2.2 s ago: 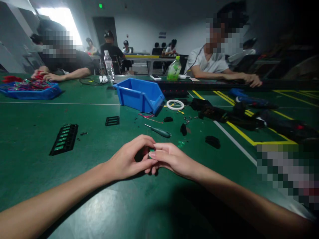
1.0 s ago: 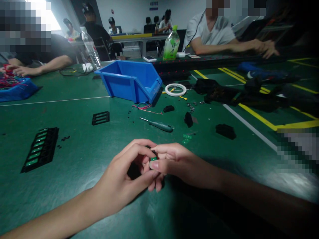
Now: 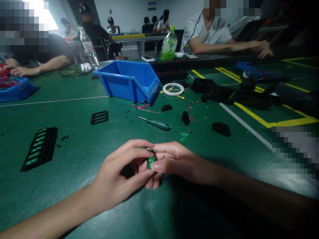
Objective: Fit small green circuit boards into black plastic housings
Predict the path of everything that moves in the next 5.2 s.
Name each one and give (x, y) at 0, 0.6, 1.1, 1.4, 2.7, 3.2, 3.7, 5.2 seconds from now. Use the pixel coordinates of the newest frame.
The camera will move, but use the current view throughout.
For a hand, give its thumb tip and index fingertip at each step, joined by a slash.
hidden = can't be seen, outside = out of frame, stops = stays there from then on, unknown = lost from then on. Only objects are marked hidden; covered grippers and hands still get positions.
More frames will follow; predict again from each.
left hand: (152, 171)/(155, 159) (152, 171)/(153, 160) (150, 171)/(152, 162) (151, 171)/(153, 163) (150, 169)/(153, 163) (149, 171)/(150, 164) (150, 172)/(151, 163) (150, 173)/(152, 167)

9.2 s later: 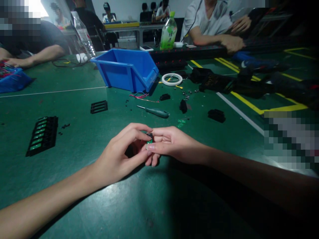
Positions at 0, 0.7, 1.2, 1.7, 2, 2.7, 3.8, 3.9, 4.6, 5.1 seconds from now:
right hand: (144, 149)/(142, 149) (144, 147)/(142, 149) (143, 148)/(143, 149) (144, 148)/(143, 149) (144, 148)/(143, 149) (146, 151)/(142, 148) (151, 131)/(144, 147) stops

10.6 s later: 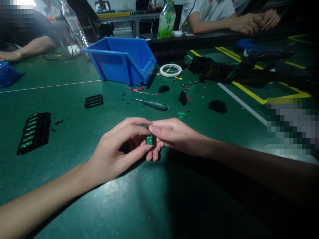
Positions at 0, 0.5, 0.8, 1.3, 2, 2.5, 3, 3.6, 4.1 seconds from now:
right hand: (146, 128)/(145, 143) (146, 128)/(144, 143) (146, 129)/(144, 143) (144, 142)/(140, 143) (145, 128)/(143, 142) (144, 126)/(140, 140) (145, 126)/(139, 142) (146, 143)/(140, 144) (148, 147)/(140, 143)

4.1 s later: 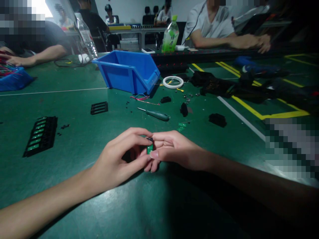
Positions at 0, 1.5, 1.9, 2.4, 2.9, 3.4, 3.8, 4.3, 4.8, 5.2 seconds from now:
right hand: (150, 158)/(141, 153) (144, 154)/(140, 154) (145, 155)/(141, 155) (149, 162)/(143, 156) (151, 161)/(141, 154) (148, 157)/(141, 154) (145, 155)/(141, 154) (146, 155)/(142, 154) (148, 158)/(142, 154) (150, 159)/(143, 154)

